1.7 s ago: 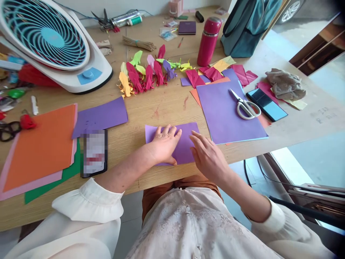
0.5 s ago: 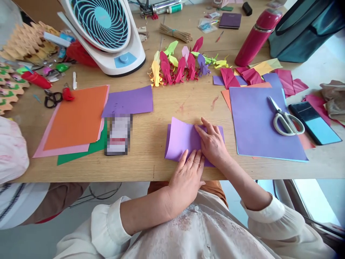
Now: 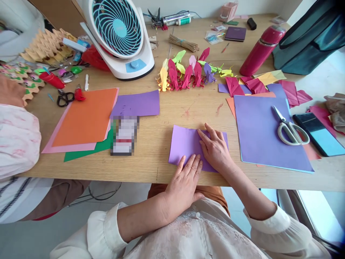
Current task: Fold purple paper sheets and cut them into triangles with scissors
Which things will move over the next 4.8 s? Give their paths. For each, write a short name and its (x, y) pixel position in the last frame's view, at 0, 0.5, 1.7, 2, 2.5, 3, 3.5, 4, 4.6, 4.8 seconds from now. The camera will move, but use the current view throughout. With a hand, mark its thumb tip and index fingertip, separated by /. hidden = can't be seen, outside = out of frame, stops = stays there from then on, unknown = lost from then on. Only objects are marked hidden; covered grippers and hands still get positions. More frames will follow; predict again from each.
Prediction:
folded purple paper: (198, 148) (199, 149) (198, 149) (198, 150) (198, 149) (197, 156) (195, 161) (196, 164) (206, 166) (226, 161)
left hand: (206, 195)/(202, 162) (197, 195)/(191, 162) (173, 176)/(166, 158) (171, 174)/(164, 154) (186, 145)/(184, 127) (184, 150)/(179, 131) (182, 150)/(182, 134) (181, 191)/(179, 159) (170, 168)/(187, 167) (229, 153)/(226, 156)
right hand: (203, 140)/(198, 131) (202, 141)/(198, 131) (202, 140)/(198, 131) (202, 140)/(199, 131) (207, 137)/(208, 128) (205, 141)/(210, 137) (206, 149)/(210, 146) (198, 193)/(193, 174) (234, 187)/(223, 170) (241, 165)/(231, 161)

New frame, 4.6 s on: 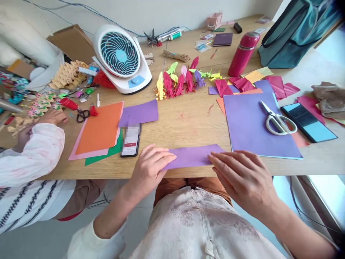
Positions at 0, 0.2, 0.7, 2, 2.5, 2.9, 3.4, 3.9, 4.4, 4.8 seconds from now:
folded purple paper: (193, 157) (201, 150) (206, 136) (193, 136) (189, 137) (189, 138) (191, 137) (193, 138) (193, 149) (194, 164)
left hand: (165, 161)/(179, 160) (196, 142)/(198, 145) (181, 127)/(190, 140) (183, 149)/(196, 138) (192, 156)/(196, 141) (192, 156)/(195, 141) (193, 157)/(197, 142) (184, 148)/(194, 143) (181, 156)/(193, 148) (190, 185)/(192, 164)
right hand: (216, 171)/(204, 158) (214, 151)/(210, 151) (220, 128)/(217, 133) (216, 135)/(214, 127) (215, 130)/(205, 129) (215, 126)/(208, 127) (232, 122)/(220, 125) (246, 132)/(237, 133) (213, 182)/(210, 159) (221, 179)/(218, 184)

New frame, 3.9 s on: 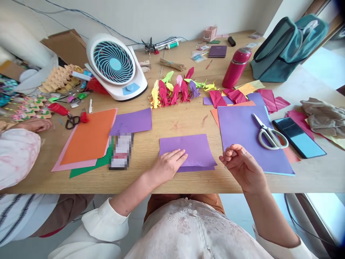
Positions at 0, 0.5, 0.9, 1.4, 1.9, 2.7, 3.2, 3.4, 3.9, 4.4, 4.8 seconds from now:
folded purple paper: (187, 151) (186, 164) (187, 179) (182, 157) (147, 108) (148, 114) stops
white-handled scissors: (268, 133) (268, 133) (268, 133) (268, 133) (268, 133) (268, 133) (266, 130) (265, 130) (266, 130) (265, 127) (263, 128)
left hand: (178, 162)/(187, 156) (173, 172)/(186, 163) (181, 204)/(185, 181) (159, 169)/(166, 166) (143, 113)/(139, 109) (176, 129)/(177, 125) (235, 173)/(239, 153) (238, 169)/(240, 151) (227, 121)/(223, 109) (225, 114)/(224, 102) (226, 105)/(225, 103)
right hand: (239, 149)/(230, 149) (207, 200)/(203, 175) (215, 199)/(211, 203) (223, 181)/(227, 177) (217, 163)/(213, 163) (266, 144)/(267, 136) (259, 138)/(271, 134) (261, 137)/(271, 134) (266, 137)/(271, 135) (266, 137)/(271, 134) (263, 137)/(268, 134)

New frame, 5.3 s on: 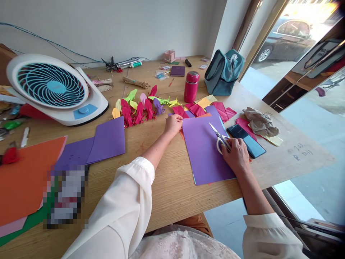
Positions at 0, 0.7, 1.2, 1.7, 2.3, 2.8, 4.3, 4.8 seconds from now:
square purple paper sheet: (210, 148) (201, 142) (152, 163) (148, 179) (155, 188) (155, 188) (155, 186) (158, 185)
white-handled scissors: (221, 138) (237, 133) (217, 139) (217, 142) stops
left hand: (183, 122)/(184, 120) (181, 123)/(179, 125) (135, 143)/(134, 140) (131, 151)/(134, 149) (126, 222)/(146, 204) unknown
right hand: (222, 145)/(226, 142) (235, 140)/(238, 138) (219, 146)/(221, 140) (194, 167)/(179, 164) (184, 203)/(176, 193) (184, 191)/(196, 202) (185, 180)/(185, 172) (185, 183)/(186, 174)

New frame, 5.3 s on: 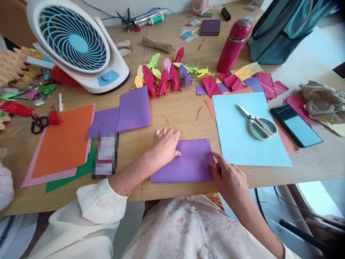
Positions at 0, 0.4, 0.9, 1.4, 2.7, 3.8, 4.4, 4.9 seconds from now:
square purple paper sheet: (183, 161) (183, 162) (183, 162) (177, 162) (177, 159) (182, 153) (181, 149) (179, 152)
left hand: (179, 153)/(176, 141) (180, 152)/(177, 149) (177, 151)/(173, 154) (169, 151)/(164, 154) (167, 151)/(161, 160) (170, 146)/(167, 153) (170, 143)/(165, 149) (170, 141)/(167, 147)
right hand: (213, 163)/(211, 155) (215, 162)/(212, 154) (213, 158)/(218, 143) (195, 142)/(202, 149) (198, 128)/(198, 129) (205, 127)/(206, 131) stops

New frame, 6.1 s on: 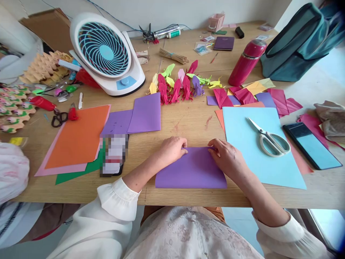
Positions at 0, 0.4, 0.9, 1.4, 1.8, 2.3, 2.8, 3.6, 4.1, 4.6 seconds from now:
left hand: (186, 151)/(186, 151) (186, 152)/(185, 151) (186, 151)/(184, 151) (188, 166)/(187, 159) (193, 182)/(186, 161) (191, 179)/(183, 161) (191, 172)/(188, 156) (184, 156)/(187, 160) stops
right hand: (212, 149)/(209, 148) (213, 149)/(209, 146) (200, 157)/(191, 156) (202, 158)/(190, 152) (203, 161)/(191, 153) (204, 163)/(190, 154) (202, 162)/(191, 153) (198, 159)/(188, 153) (194, 171)/(189, 163) (183, 186)/(181, 171)

